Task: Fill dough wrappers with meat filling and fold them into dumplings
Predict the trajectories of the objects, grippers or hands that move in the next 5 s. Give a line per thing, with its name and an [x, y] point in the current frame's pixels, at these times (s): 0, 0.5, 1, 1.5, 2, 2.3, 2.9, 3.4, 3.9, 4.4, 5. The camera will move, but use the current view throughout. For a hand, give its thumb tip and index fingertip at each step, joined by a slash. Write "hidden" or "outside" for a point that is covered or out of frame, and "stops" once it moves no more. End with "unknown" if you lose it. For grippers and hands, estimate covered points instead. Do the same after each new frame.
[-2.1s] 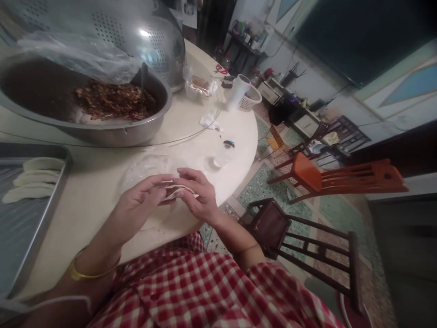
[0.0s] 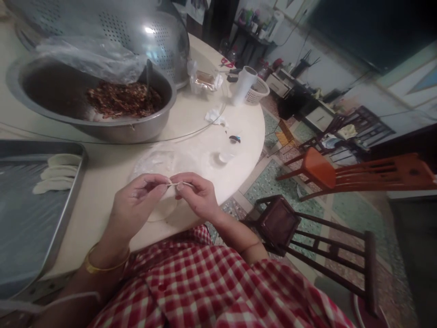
folded dough dumpling: [172, 186] [166, 196] [164, 200] [164, 198] [162, 197] [160, 196] [157, 199] [158, 202] [155, 204] [151, 203] [147, 200]
left hand: [165, 184]/[165, 182] [160, 197]/[161, 198] [159, 200]/[160, 203] [159, 198]/[159, 193] [156, 198]/[163, 196] [152, 197]/[156, 189] [151, 199]/[153, 203] [154, 200]/[152, 202] [145, 199]/[153, 203] [144, 206]/[145, 209] [141, 201]/[143, 203]
right hand: [175, 187]/[170, 185] [168, 194]/[168, 190] [165, 205]/[159, 198] [162, 206]/[161, 198] [163, 197]/[164, 194] [167, 196]/[160, 194] [164, 201]/[159, 195] [155, 209]/[154, 201] [155, 206]/[155, 204] [153, 203]/[152, 201] [150, 204]/[144, 190]

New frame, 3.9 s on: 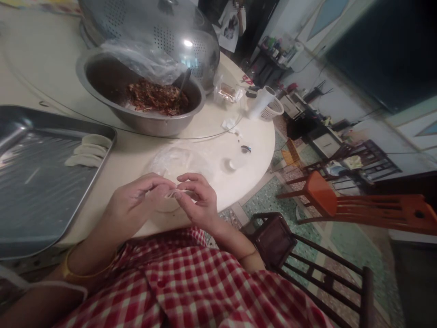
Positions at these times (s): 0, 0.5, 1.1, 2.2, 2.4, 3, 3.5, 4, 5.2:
folded dough dumpling: [174, 192] [170, 191] [168, 188] [187, 192] [187, 183] [186, 179] [185, 179] [188, 182] [188, 183]
left hand: [168, 186]/[172, 191] [165, 192]/[165, 195] [163, 187]/[163, 190] [186, 185]/[186, 182] [185, 174]/[183, 174] [188, 172]/[183, 169] [187, 175]/[180, 172] [191, 180]/[181, 178] [194, 182]/[185, 178]
right hand: [174, 194]/[173, 193] [172, 191]/[170, 190] [171, 192]/[166, 178] [197, 179]/[179, 165] [199, 185]/[193, 175] [194, 183]/[194, 182] [189, 190]/[185, 188] [196, 189]/[190, 186] [198, 185]/[198, 183]

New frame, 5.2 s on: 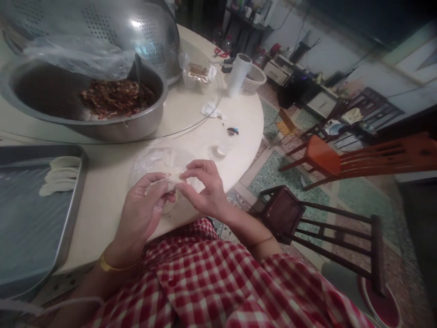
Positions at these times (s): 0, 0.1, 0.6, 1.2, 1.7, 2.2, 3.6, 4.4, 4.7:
folded dough dumpling: [168, 184] [168, 184] [166, 186] [171, 187] [174, 186] stops
left hand: [173, 182]/[165, 179] [172, 182]/[164, 180] [174, 184]/[167, 182] [176, 185]/[172, 181] [179, 187]/[172, 184] [182, 188]/[176, 186] [179, 183]/[171, 183] [183, 191]/[178, 189] [180, 188]/[177, 185]
right hand: [179, 184]/[180, 181] [178, 184]/[179, 181] [176, 189]/[171, 189] [183, 188]/[180, 182] [185, 181]/[185, 178] [180, 179]/[182, 182] [186, 181]/[181, 180] [184, 185]/[183, 188] [182, 185]/[178, 188]

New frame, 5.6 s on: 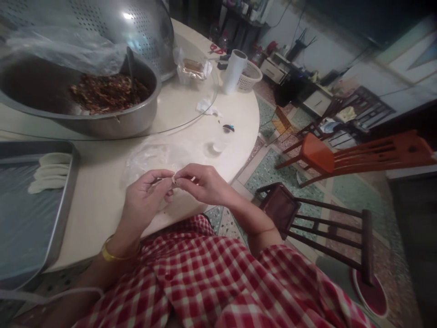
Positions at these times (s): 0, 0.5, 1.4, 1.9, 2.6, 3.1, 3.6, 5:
folded dough dumpling: [169, 183] [171, 182] [173, 183] [174, 181] [183, 199] [177, 197] [183, 199] [181, 206]
left hand: [170, 179]/[170, 176] [174, 180]/[171, 178] [176, 181]/[174, 180] [179, 179]/[178, 173] [183, 200]/[192, 197] [179, 204]/[182, 199] [180, 204]/[188, 207] [179, 212]/[186, 210]
right hand: [174, 180]/[172, 183] [182, 184]/[183, 185] [179, 179]/[180, 184] [180, 181]/[177, 183] [181, 168]/[153, 167] [178, 176]/[160, 172] unknown

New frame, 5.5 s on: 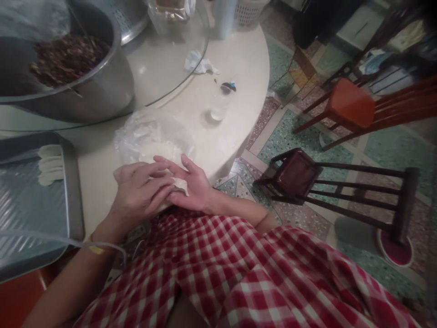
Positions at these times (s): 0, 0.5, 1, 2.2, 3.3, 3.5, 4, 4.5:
folded dough dumpling: [178, 185] [174, 185] [174, 187] [166, 185] [153, 191] [155, 190] [156, 189] [149, 189]
left hand: [168, 184]/[171, 184] [173, 185]/[178, 185] [175, 186]/[180, 185] [163, 186]/[161, 178] [151, 190]/[148, 188] [153, 188]/[153, 192] [153, 189]/[151, 188] [146, 194]/[141, 194]
right hand: [178, 159]/[154, 158] [177, 162]/[152, 161] [177, 165]/[151, 163] [181, 157]/[153, 155] [176, 157]/[145, 156] [175, 157]/[147, 157] [178, 157]/[149, 155] [171, 155]/[143, 154]

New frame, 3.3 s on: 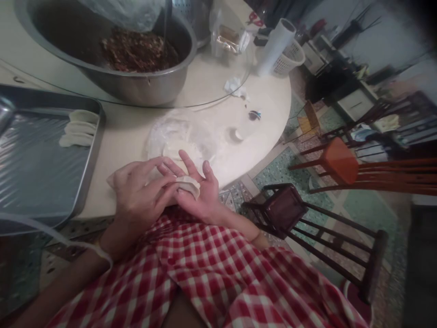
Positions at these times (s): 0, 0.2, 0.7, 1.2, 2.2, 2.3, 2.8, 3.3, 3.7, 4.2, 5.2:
folded dough dumpling: [186, 185] [186, 185] [187, 185] [182, 183] [134, 191] [85, 173] [74, 158] [72, 156] [76, 157] [64, 153] [64, 153]
left hand: [172, 183]/[172, 180] [174, 181]/[174, 185] [174, 182]/[173, 181] [163, 185]/[160, 184] unknown
right hand: [202, 160]/[177, 150] [201, 159]/[176, 151] [203, 160]/[179, 150] [198, 156]/[174, 147] [147, 157]/[115, 156] [158, 147]/[126, 145] [180, 134]/[156, 132] [184, 135]/[161, 134] [184, 136]/[162, 136] [207, 131]/[204, 140] [181, 135]/[180, 139]

